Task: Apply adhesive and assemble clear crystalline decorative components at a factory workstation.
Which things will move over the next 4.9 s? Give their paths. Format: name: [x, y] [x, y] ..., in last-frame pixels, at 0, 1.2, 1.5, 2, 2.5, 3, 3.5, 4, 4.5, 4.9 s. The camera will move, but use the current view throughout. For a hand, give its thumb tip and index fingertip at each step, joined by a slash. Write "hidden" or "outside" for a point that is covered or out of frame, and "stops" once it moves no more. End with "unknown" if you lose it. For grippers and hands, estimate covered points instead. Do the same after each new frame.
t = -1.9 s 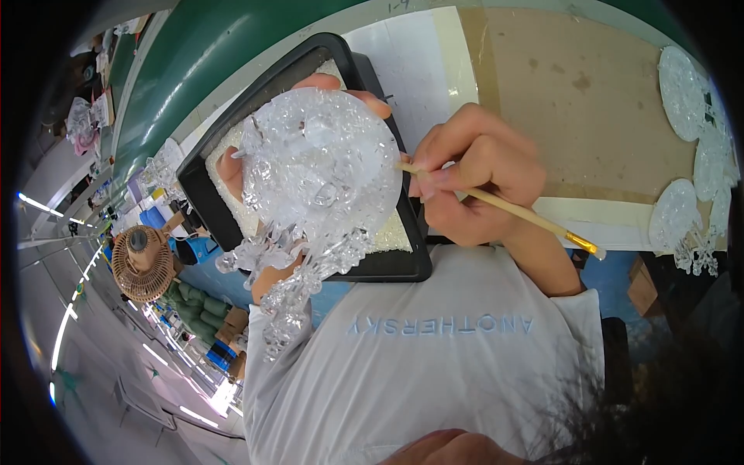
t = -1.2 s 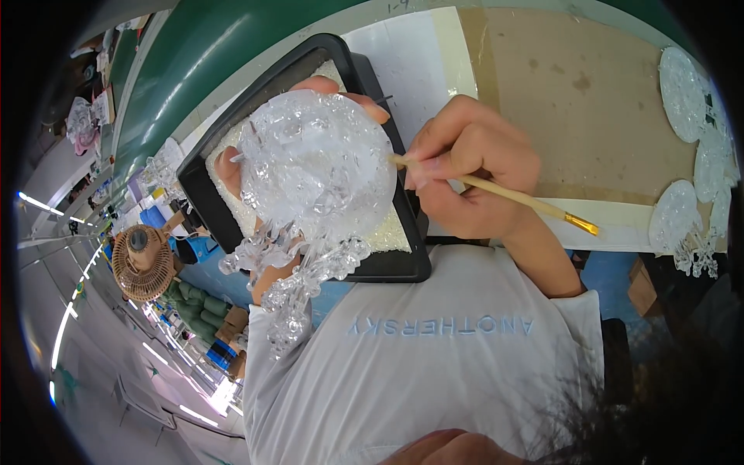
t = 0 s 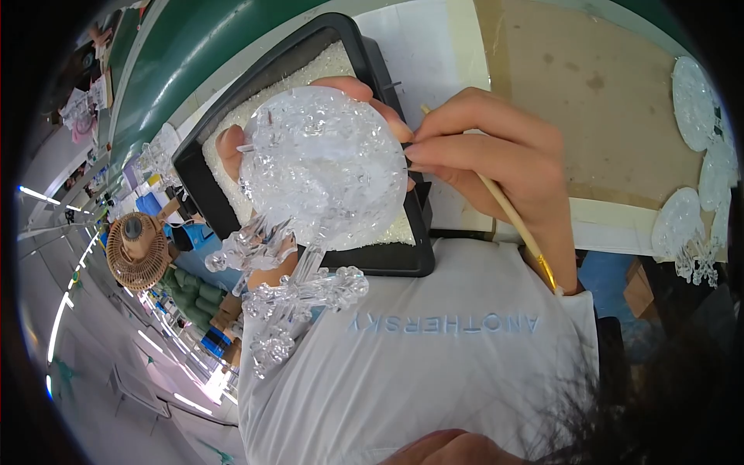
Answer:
clear crystal ornament with cross: [322, 177] [333, 179] [331, 182] [333, 186] [330, 181] [330, 181] [330, 181] [332, 183] [320, 191] [329, 202]
wooden paintbrush with gold ferrule: [498, 195] [511, 201] [522, 204] [501, 219] [511, 207] [493, 227] [480, 228] [502, 220] [527, 197] [517, 200]
left hand: [222, 138]/[355, 82] [204, 170]/[362, 90] [214, 163]/[346, 94] [203, 172]/[366, 87] [202, 159]/[371, 85] [192, 158]/[366, 83] [195, 163]/[364, 79] [196, 172]/[365, 80] [185, 219]/[341, 77] [213, 274]/[347, 111]
right hand: [424, 160]/[425, 148] [438, 167]/[431, 153] [436, 173]/[429, 158] [429, 163]/[430, 156] [436, 162]/[436, 145] [437, 169]/[438, 153] [437, 166]/[438, 151] [443, 159]/[446, 147] [472, 164]/[475, 159] [460, 162]/[482, 182]

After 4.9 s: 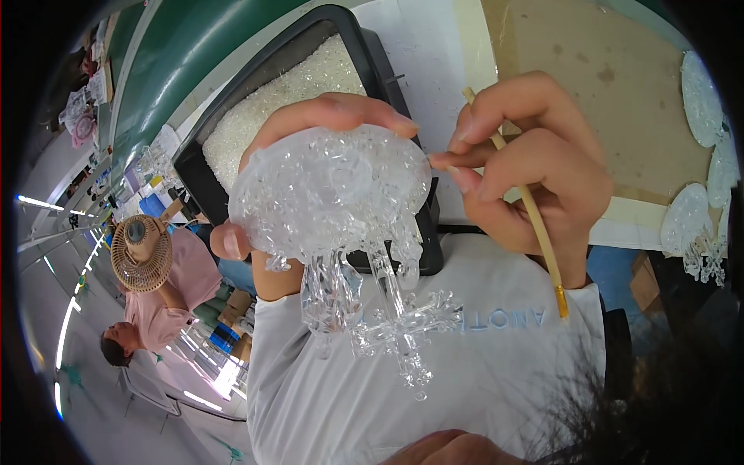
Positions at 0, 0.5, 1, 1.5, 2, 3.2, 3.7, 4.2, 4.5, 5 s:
clear crystal ornament with cross: [331, 207] [337, 209] [337, 218] [334, 226] [337, 234] [333, 226] [336, 202] [328, 205] [332, 201] [324, 201]
wooden paintbrush with gold ferrule: [529, 200] [525, 201] [527, 204] [540, 211] [544, 216] [540, 212] [517, 218] [536, 214] [530, 219] [534, 207]
left hand: [214, 284]/[347, 108] [222, 289]/[343, 112] [234, 287]/[358, 125] [224, 283]/[327, 147] [277, 262]/[336, 150] [198, 271]/[336, 148] [214, 255]/[356, 120] [189, 232]/[348, 113] [195, 238]/[354, 109] [195, 241]/[343, 108]
right hand: [469, 159]/[493, 181] [463, 163]/[490, 184] [466, 168]/[494, 188] [456, 192]/[443, 167] [450, 190]/[439, 180] [436, 192]/[434, 177] [436, 162]/[437, 157] [434, 177]/[432, 165] [434, 165]/[435, 155] [431, 170]/[429, 160]

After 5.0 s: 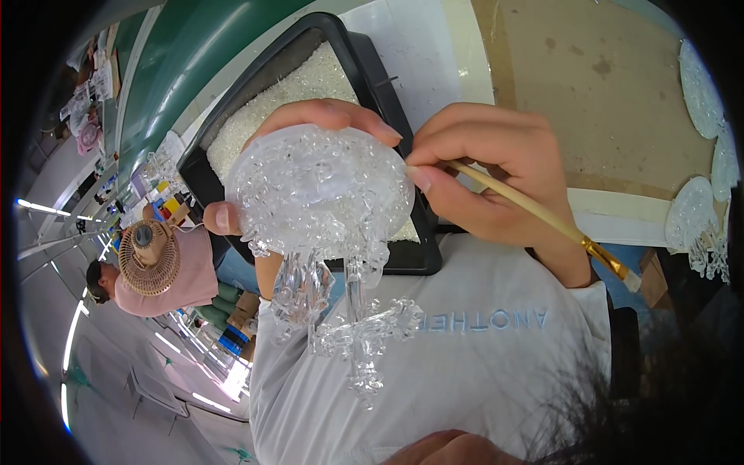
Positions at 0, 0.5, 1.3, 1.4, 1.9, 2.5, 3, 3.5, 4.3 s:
clear crystal ornament with cross: [321, 206] [321, 198] [324, 194] [314, 194] [324, 245] [333, 246] [342, 259] [346, 258] [341, 253]
wooden paintbrush with gold ferrule: [532, 207] [536, 207] [490, 230] [511, 227] [517, 262] [515, 275] [529, 265] [527, 268] [529, 275]
left hand: [198, 245]/[337, 114] [191, 230]/[339, 106] [199, 177]/[362, 89] [199, 187]/[332, 76] [246, 305]/[300, 165] [260, 325]/[308, 222] [300, 321]/[325, 234] [284, 319]/[318, 236] [283, 327]/[310, 237]
right hand: [428, 172]/[426, 162] [428, 169]/[423, 158] [433, 156]/[428, 148] [439, 159]/[432, 149] [434, 186]/[432, 178] [437, 200]/[422, 181] stops

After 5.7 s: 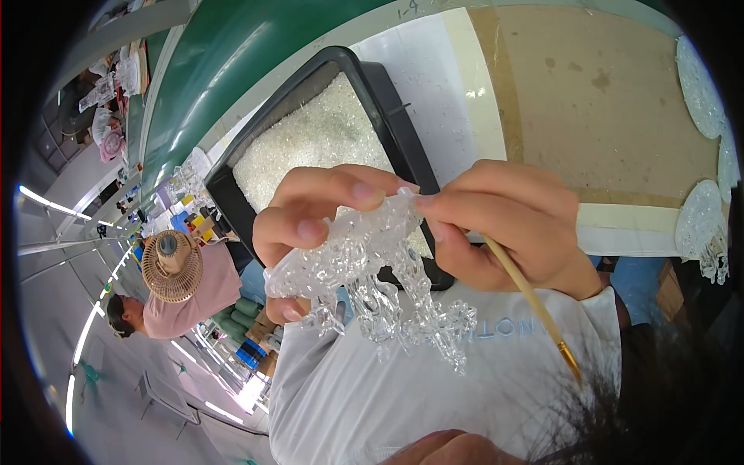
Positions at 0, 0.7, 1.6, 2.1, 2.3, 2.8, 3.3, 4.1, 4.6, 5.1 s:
clear crystal ornament with cross: [351, 256] [344, 246] [347, 242] [351, 242] [347, 250] [332, 156] [287, 276] [316, 271] [314, 285] [319, 277]
wooden paintbrush with gold ferrule: [527, 289] [540, 240] [554, 185] [548, 171] [550, 176] [492, 131] [392, 202] [434, 317] stops
left hand: [299, 318]/[315, 231] [240, 279]/[303, 173] [231, 266]/[325, 154] [269, 233]/[338, 141] [220, 251]/[335, 139] [231, 112]/[325, 60] [301, 316]/[258, 238] [306, 310]/[277, 242] [298, 316]/[283, 225] [301, 271]/[288, 227]
right hand: [445, 215]/[431, 205] [445, 217]/[434, 203] [436, 220]/[436, 210] [447, 211]/[434, 203] [446, 214]/[432, 202] [426, 167]/[403, 159] [374, 235]/[360, 234] [393, 288]/[400, 296] [405, 289]/[409, 299] [404, 298]/[410, 306]

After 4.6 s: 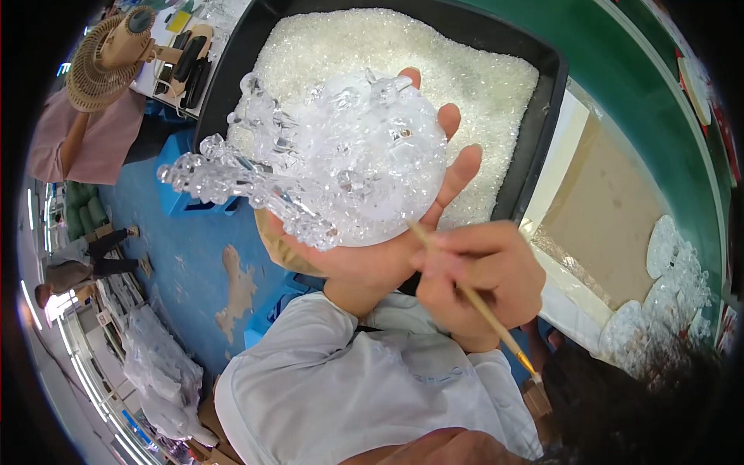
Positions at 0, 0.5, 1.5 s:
left hand: [291, 178]/[372, 70] [340, 131]/[394, 75] [259, 184]/[390, 83]
right hand: [436, 255]/[455, 264] [425, 266]/[449, 274] [429, 261]/[457, 270]

